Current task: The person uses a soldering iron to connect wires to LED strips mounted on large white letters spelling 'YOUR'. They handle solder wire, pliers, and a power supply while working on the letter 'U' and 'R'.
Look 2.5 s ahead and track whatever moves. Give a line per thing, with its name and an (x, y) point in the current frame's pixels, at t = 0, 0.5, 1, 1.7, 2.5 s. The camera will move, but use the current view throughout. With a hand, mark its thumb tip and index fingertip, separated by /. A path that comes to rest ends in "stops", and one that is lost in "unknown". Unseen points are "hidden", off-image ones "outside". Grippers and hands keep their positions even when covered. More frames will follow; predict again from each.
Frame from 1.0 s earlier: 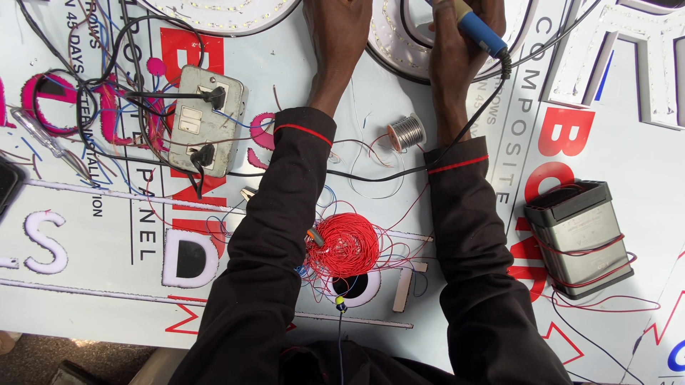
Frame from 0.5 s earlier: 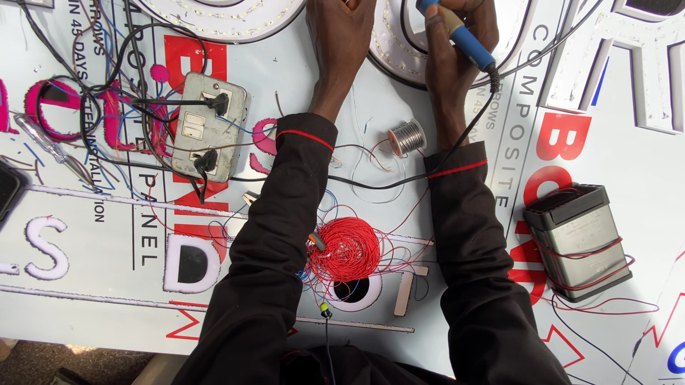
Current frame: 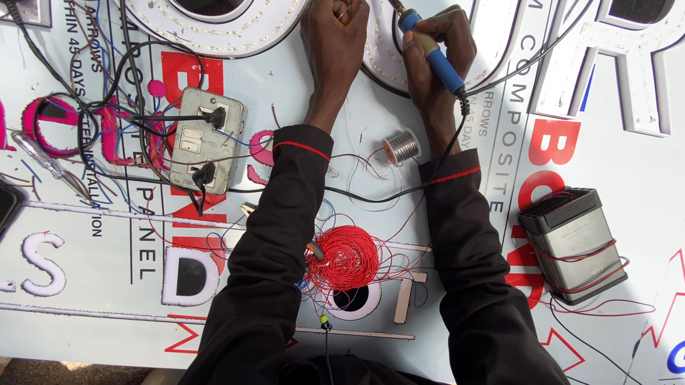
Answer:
blue-handled soldering iron: (431, 52) (435, 52) (439, 48) (442, 44) (445, 46)
left hand: outside/(338, 27) (358, 3)/(346, 19) (359, 1)/(350, 18) outside/(352, 14) (359, 2)/(335, 23)
right hand: (411, 40)/(422, 38) (416, 38)/(424, 36) (420, 32)/(429, 33) (423, 29)/(431, 27) (427, 28)/(434, 30)

